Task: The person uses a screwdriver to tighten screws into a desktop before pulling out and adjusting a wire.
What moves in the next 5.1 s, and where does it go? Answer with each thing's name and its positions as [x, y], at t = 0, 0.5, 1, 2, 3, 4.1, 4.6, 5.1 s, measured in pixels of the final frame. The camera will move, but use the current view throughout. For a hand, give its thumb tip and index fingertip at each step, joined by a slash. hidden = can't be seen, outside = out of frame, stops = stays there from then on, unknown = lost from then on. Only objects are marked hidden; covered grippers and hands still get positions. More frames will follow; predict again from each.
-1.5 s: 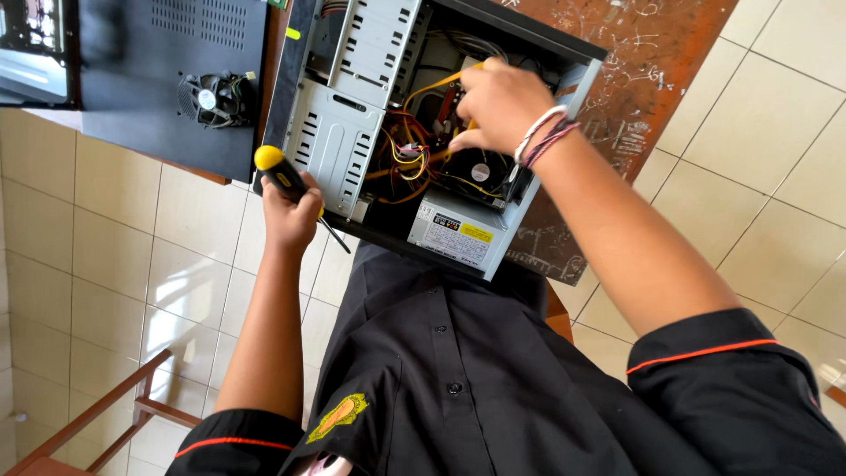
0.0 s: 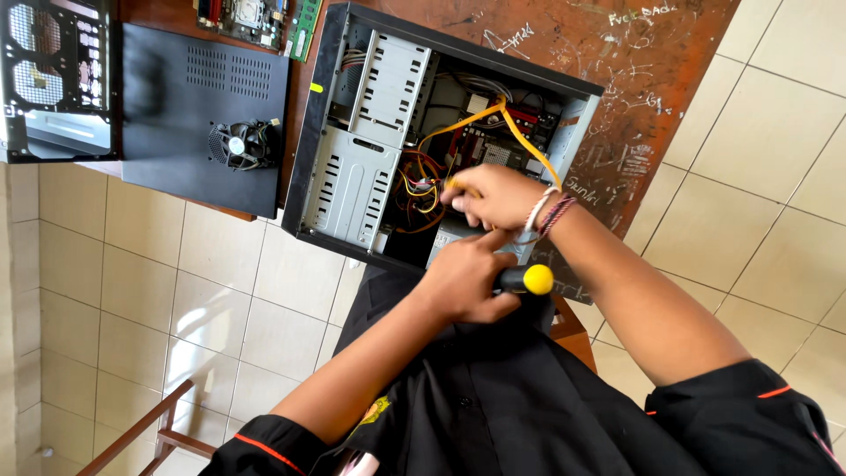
black and yellow screwdriver: [518, 279] [450, 136] [468, 197] [428, 198] [427, 204] stops
yellow SATA cable: [531, 148] [541, 150] [465, 216] [466, 159] [483, 162] [488, 169] stops
left hand: [513, 296]/[507, 274] [452, 176]/[460, 118] [452, 217]/[443, 179] [433, 213]/[428, 193] [437, 213]/[434, 190] [433, 216]/[427, 201] stops
right hand: [459, 202]/[446, 205] [512, 192]/[483, 200] [456, 122]/[445, 129] [420, 138]/[410, 146] [424, 141]/[415, 149] stops

